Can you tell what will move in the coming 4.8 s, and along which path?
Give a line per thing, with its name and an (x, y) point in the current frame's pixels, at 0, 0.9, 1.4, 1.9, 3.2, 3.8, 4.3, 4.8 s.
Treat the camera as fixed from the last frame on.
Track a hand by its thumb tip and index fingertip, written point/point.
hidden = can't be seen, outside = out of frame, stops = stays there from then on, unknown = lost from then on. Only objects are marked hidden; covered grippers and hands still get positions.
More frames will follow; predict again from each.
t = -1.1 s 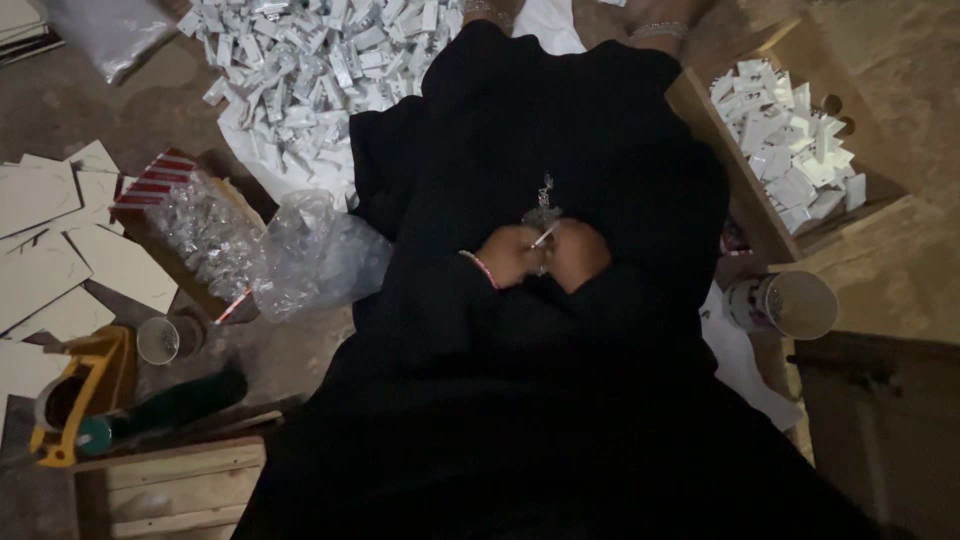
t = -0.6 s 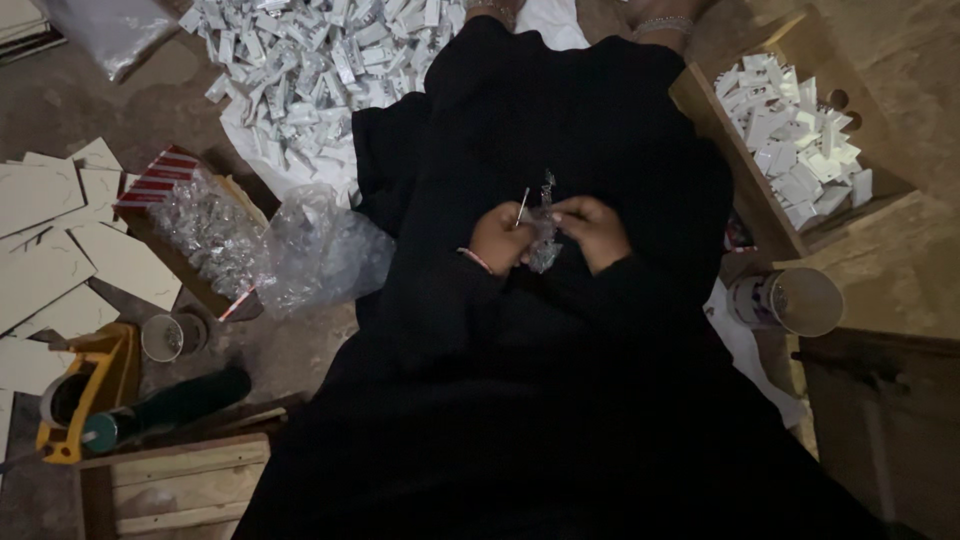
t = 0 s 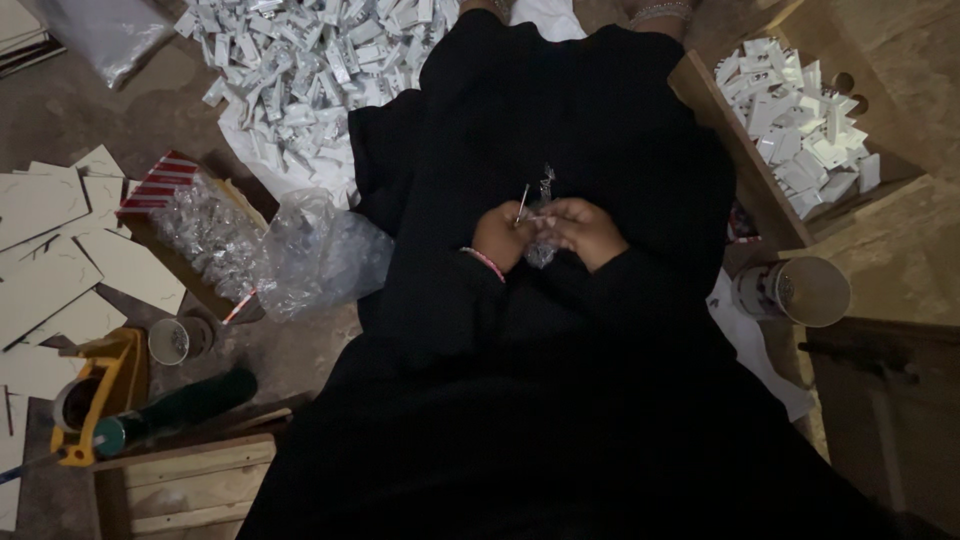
thin white stick: (522, 202) (515, 194) (517, 198) (516, 206) (517, 205) (543, 222) hidden hidden
right hand: (550, 218)/(543, 212) (554, 212)/(551, 203) (537, 242)/(544, 236) (562, 211)/(559, 208) (548, 225)/(543, 223) (563, 206)/(559, 206) (554, 217)/(550, 213) (546, 221)/(544, 207)

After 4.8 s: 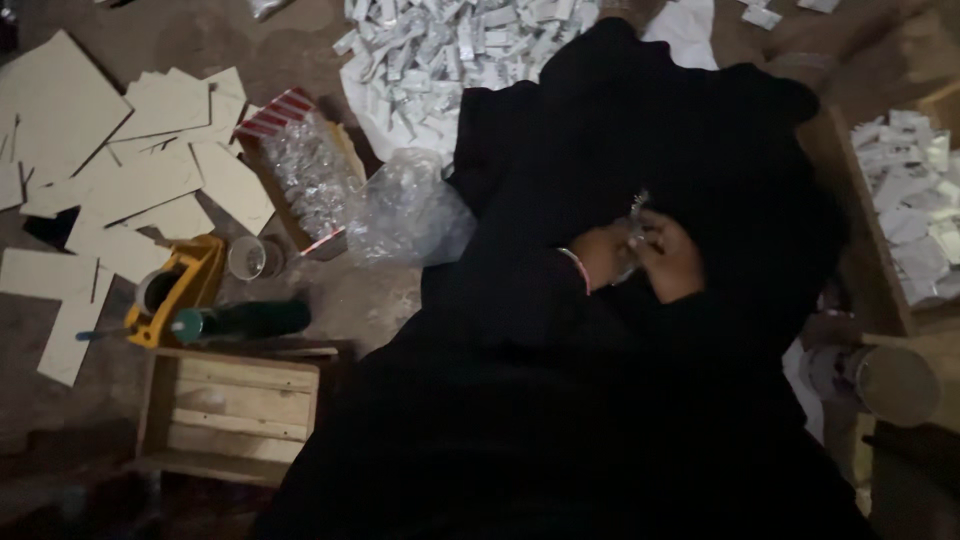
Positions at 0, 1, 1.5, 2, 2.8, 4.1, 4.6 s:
thin white stick: hidden hidden hidden hidden (643, 259) (633, 208) (636, 221)
small clear plastic pouch: (636, 231) (579, 176) hidden hidden hidden hidden hidden
left hand: (628, 257)/(628, 255) (570, 194)/(580, 202) (414, 181)/(412, 183) (409, 195)/(417, 187) (636, 253)/(633, 238) (621, 225)/(612, 212) (633, 234)/(635, 221)
right hand: (635, 240)/(635, 225) (650, 240)/(644, 245) (647, 246)/(634, 242) (643, 246)/(634, 250) (630, 260)/(626, 254) (633, 249)/(632, 249) (651, 238)/(643, 234)

